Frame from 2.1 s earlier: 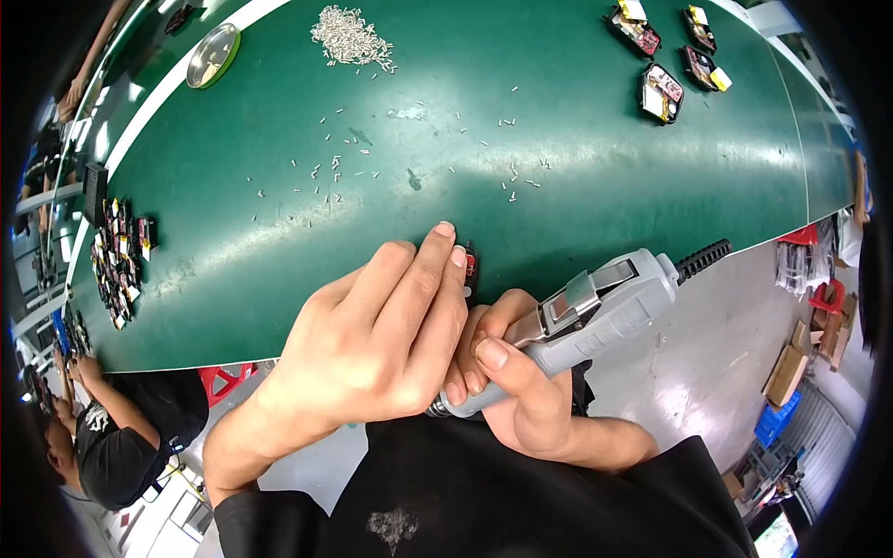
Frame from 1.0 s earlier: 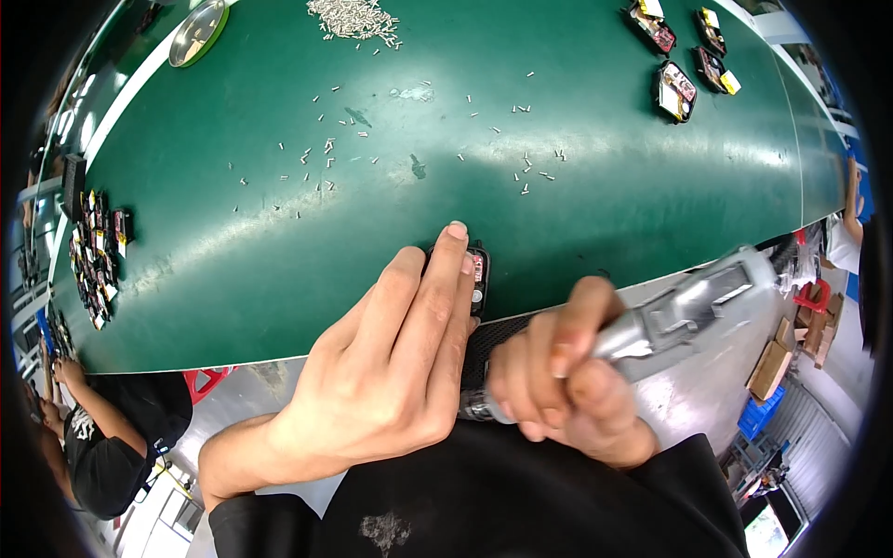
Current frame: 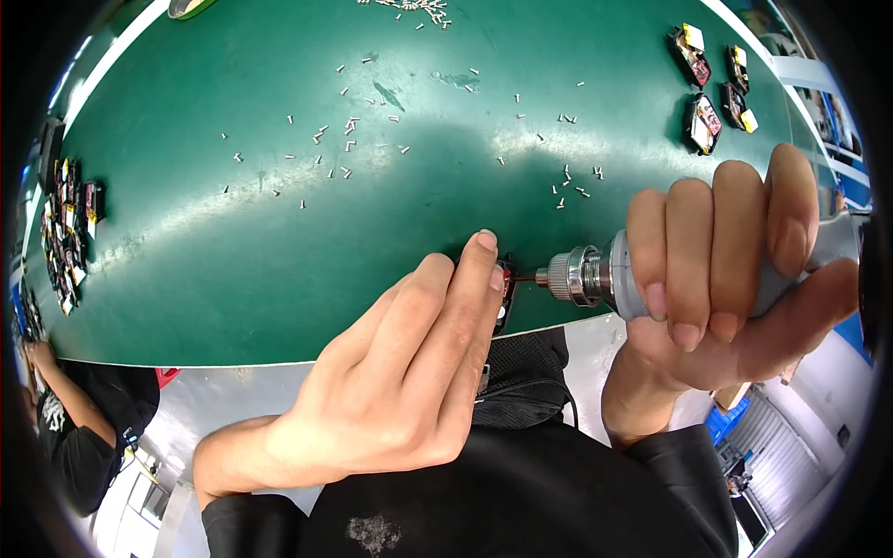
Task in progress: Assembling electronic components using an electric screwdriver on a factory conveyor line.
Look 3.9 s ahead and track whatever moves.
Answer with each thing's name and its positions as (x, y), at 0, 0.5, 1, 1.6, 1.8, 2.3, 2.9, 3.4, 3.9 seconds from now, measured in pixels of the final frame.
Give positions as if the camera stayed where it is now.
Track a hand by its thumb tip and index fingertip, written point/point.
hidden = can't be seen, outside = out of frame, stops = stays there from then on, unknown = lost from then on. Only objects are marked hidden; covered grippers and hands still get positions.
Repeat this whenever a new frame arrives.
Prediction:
grey electric screwdriver: (726, 268) (812, 359) (782, 312) (710, 267) (711, 264) (740, 286) (757, 340) (747, 317) (760, 306)
black module with red circuit board: (498, 290) (494, 289) (79, 218) hidden hidden hidden hidden hidden hidden
small silver screw: hidden hidden hidden hidden (225, 164) (325, 252) (441, 385) (454, 384) hidden
left hand: (437, 306)/(472, 267) (453, 331)/(468, 279) (96, 243)/(64, 210) (224, 208)/(215, 182) (220, 202)/(215, 182) (311, 258)/(308, 277) (409, 377)/(450, 387) (424, 379)/(462, 384) (482, 327)/(472, 345)
right hand: (861, 297)/(791, 250) (782, 453)/(743, 317) (798, 356)/(767, 324) (726, 263)/(695, 261) (727, 265)/(696, 263) (764, 276)/(729, 278) (849, 298)/(836, 315) (843, 270)/(832, 274) (842, 277)/(834, 290)

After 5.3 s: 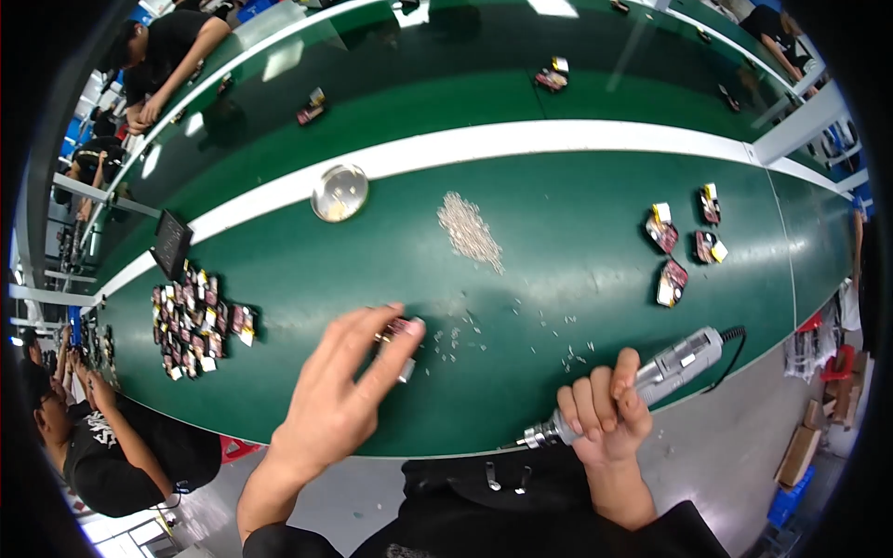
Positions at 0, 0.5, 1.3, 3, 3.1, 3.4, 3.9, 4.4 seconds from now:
grey electric screwdriver: (639, 388) (634, 439) (613, 445) (626, 426) (641, 431) (697, 429) (654, 389) (656, 391)
black module with red circuit board: (399, 339) (532, 424) (544, 425) (525, 436) (527, 438) (389, 427) hidden hidden
left hand: (383, 363)/(416, 325) (492, 426)/(523, 395) (514, 445)/(521, 416) (503, 456)/(512, 420) (502, 454)/(515, 417) (387, 427)/(390, 397) (307, 356)/(298, 331) (369, 333)/(372, 325)
right hand: (632, 387)/(624, 388) (622, 447)/(620, 444) (559, 459)/(563, 455) (626, 478)/(610, 435) (617, 486)/(607, 445) (719, 474)/(698, 448) (663, 391)/(640, 397) (664, 385)/(644, 394)

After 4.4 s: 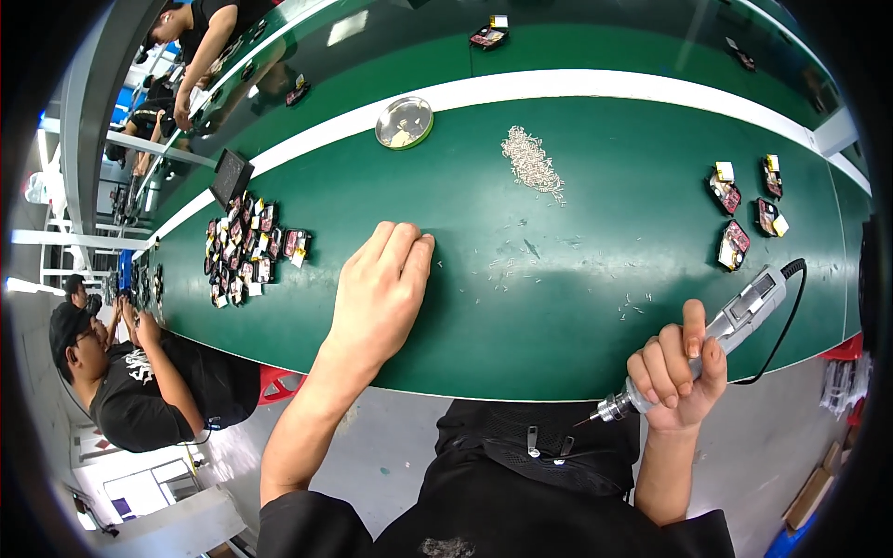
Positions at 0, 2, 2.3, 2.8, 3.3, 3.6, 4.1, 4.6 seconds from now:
grey electric screwdriver: (709, 346) (704, 348) (670, 346) (689, 332) (679, 328) (681, 376) (657, 407) (647, 407)
black module with red circuit board: (297, 92) (297, 92) (297, 92) (252, 98) (406, 131) (556, 330) (559, 340) (574, 349)
small silver screw: hidden (551, 379) (518, 399) (527, 414) (536, 430) (542, 440) (517, 469) (544, 431)
left hand: (421, 256)/(425, 245) (405, 291)/(421, 259) (280, 152)/(274, 145) (269, 117)/(256, 114) (388, 227)/(418, 175) (523, 359)/(566, 328) (535, 344)/(554, 321) (548, 376)/(573, 339)
right hand: (718, 339)/(696, 350) (766, 313)/(738, 329) (680, 333)/(663, 336) (672, 337)/(655, 343) (664, 337)/(651, 341) (684, 373)/(674, 378) (653, 411)/(638, 416) (592, 407)/(597, 399)

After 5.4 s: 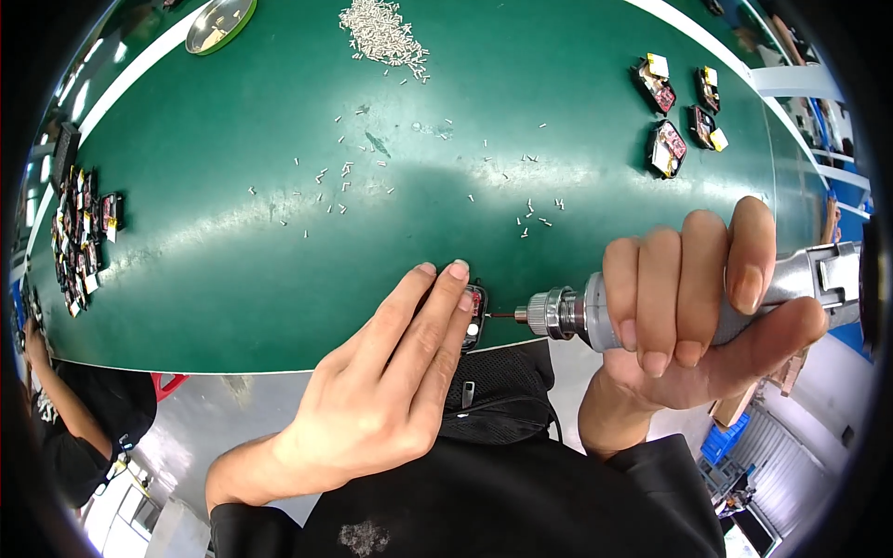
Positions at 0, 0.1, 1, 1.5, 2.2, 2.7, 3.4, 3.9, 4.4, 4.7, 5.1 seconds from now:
grey electric screwdriver: (698, 300) (687, 289) (699, 318) (754, 329) (655, 291) (656, 290) (699, 355) (697, 365) (699, 300) (646, 280) (656, 275)
black module with red circuit board: (472, 312) (472, 314) (471, 316) (404, 332) hidden hidden hidden hidden hidden hidden hidden
small silver screw: hidden hidden hidden hidden hidden (253, 177) (424, 365) (449, 386) (463, 342) (435, 349) (417, 345)
left hand: (423, 345)/(452, 300) (421, 345)/(448, 302) (436, 341)/(459, 295) (388, 358)/(412, 307) (240, 210)/(235, 175) (239, 186)/(232, 176) (410, 364)/(405, 356) (441, 387)/(451, 385) (383, 341)/(378, 249) (105, 92)/(105, 87) (116, 67)/(98, 79)
right hand: (828, 318)/(744, 295) (826, 299)/(735, 281) (732, 356)/(653, 305) (750, 411)/(710, 338) (668, 297)/(630, 301) (666, 291)/(634, 298) (779, 327)/(749, 335) (799, 339)/(768, 347) (775, 264)/(748, 271) (671, 248)/(645, 262) (662, 265)/(627, 274)

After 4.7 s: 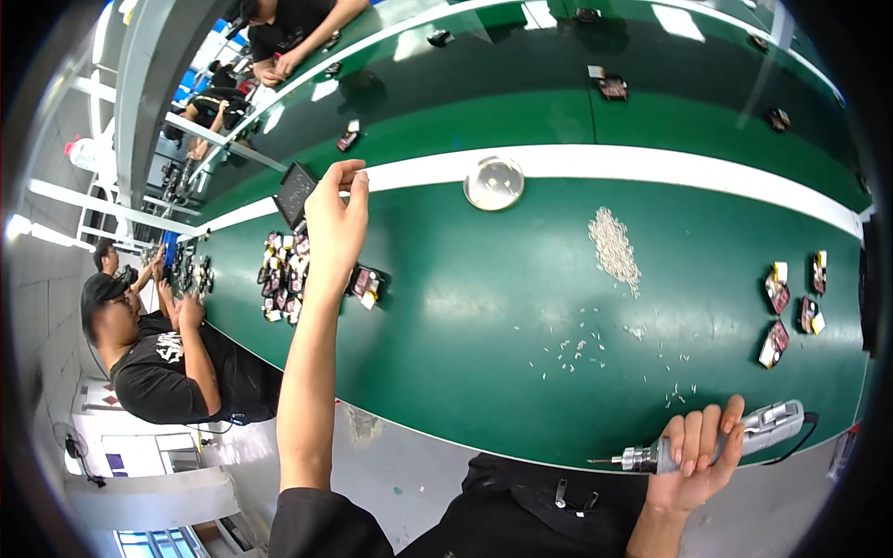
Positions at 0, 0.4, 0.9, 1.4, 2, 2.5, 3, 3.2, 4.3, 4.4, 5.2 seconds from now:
grey electric screwdriver: (726, 438) (729, 436) (721, 432) (705, 479) (672, 485) (666, 488) (739, 484) (740, 454) (715, 440) (716, 440) (723, 430)
black module with red circuit board: (349, 137) (342, 136) (444, 186) (612, 430) (620, 434) (631, 441) (624, 441) stops
small silver screw: (590, 460) (587, 454) (588, 456) (575, 505) (545, 520) (590, 498) (634, 472) (637, 445) hidden hidden hidden
left hand: (364, 178)/(360, 170) (351, 140)/(329, 140) (417, 206)/(439, 170) (569, 431)/(608, 414) (580, 426)/(603, 399) (589, 447)/(611, 424) (579, 455)/(608, 429) (580, 452)/(606, 429) (581, 450)/(609, 429) stops
right hand: (746, 419)/(729, 427) (731, 430)/(714, 434) (727, 432)/(711, 433) (709, 476)/(696, 478) (650, 492)/(640, 493) (619, 480)/(620, 480) (790, 494)/(759, 484) (806, 462)/(763, 457) (781, 433)/(741, 431) (783, 434)/(742, 433) (788, 412)/(753, 415)

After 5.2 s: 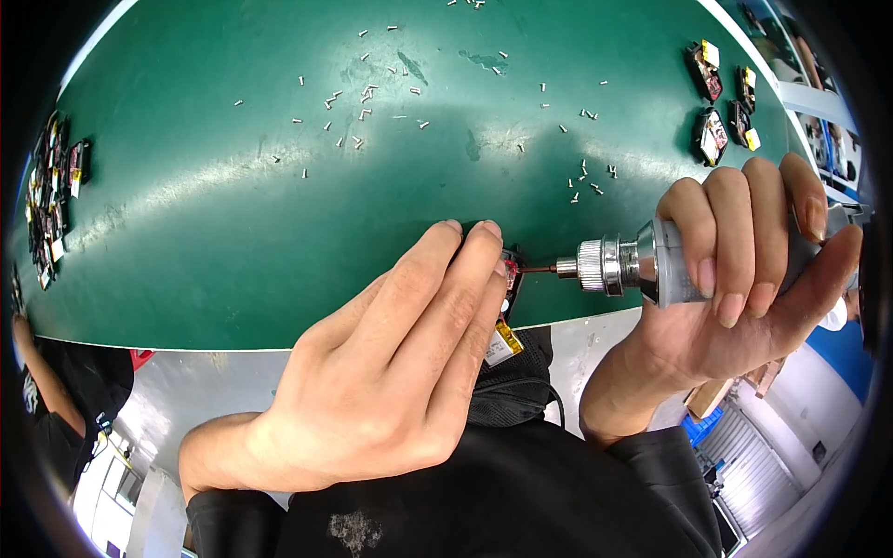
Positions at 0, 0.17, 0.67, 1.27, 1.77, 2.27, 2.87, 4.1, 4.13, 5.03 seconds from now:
grey electric screwdriver: (739, 257) (737, 256) (730, 253) (740, 277) (764, 314) (784, 331) (753, 296) (810, 392) (806, 384) (719, 261)
black module with red circuit board: (507, 280) (507, 280) (508, 280) (508, 279) (498, 283) (502, 284) (503, 281) (501, 292) (489, 297) hidden

